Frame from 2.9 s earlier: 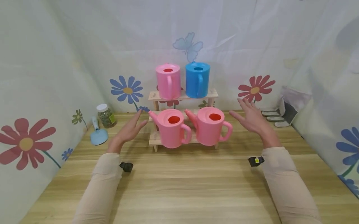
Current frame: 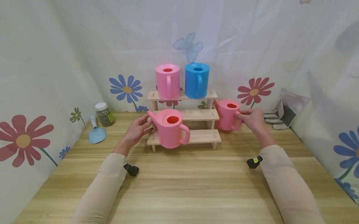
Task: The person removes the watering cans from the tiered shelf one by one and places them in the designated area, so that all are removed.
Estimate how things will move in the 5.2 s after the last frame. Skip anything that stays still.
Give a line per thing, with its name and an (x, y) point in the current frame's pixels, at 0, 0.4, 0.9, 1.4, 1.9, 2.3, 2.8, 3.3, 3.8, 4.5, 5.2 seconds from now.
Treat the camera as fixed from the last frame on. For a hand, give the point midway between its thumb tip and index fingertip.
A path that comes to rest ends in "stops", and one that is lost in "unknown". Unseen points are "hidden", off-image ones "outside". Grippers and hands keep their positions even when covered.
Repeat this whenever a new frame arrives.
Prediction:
coral pink watering can: (169, 129) (169, 129) (169, 129) (169, 129) (169, 129) (169, 129) (169, 129) (169, 130) (181, 121) (235, 96) (258, 101)
right hand: (232, 112) (228, 111) (225, 112) (231, 105) (200, 113) (181, 127) (178, 126) (179, 125) (193, 114) (252, 93) (267, 97)

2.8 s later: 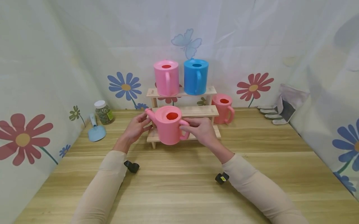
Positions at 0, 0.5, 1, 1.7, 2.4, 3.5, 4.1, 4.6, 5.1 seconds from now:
coral pink watering can: (168, 126) (169, 127) (180, 117) (235, 92) (257, 97) (242, 110) stops
right hand: (177, 123) (178, 122) (192, 111) (251, 88) (266, 93) (246, 107) (247, 103) (244, 94) (234, 95)

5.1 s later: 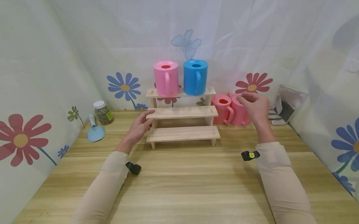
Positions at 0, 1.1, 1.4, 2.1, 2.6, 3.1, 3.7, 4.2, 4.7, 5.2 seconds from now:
blue watering can: (195, 77) (195, 78) (195, 78) (197, 79) (207, 80) (229, 92) (238, 115) (233, 128) (228, 127) (228, 124)
right hand: (234, 95) (192, 77) (197, 74) (202, 74) (215, 75) (237, 94) (248, 117) (240, 126) (234, 126) (237, 121)

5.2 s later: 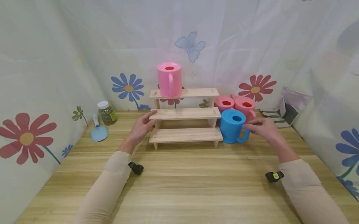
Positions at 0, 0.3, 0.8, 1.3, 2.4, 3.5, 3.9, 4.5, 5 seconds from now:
light pink watering can: (170, 80) (170, 80) (170, 80) (170, 80) (172, 80) (200, 91) (236, 98) (266, 111) (262, 125)
right hand: (240, 123) (243, 111) (216, 100) (179, 88) (177, 75) (209, 87) (247, 94) (277, 111) (269, 123)

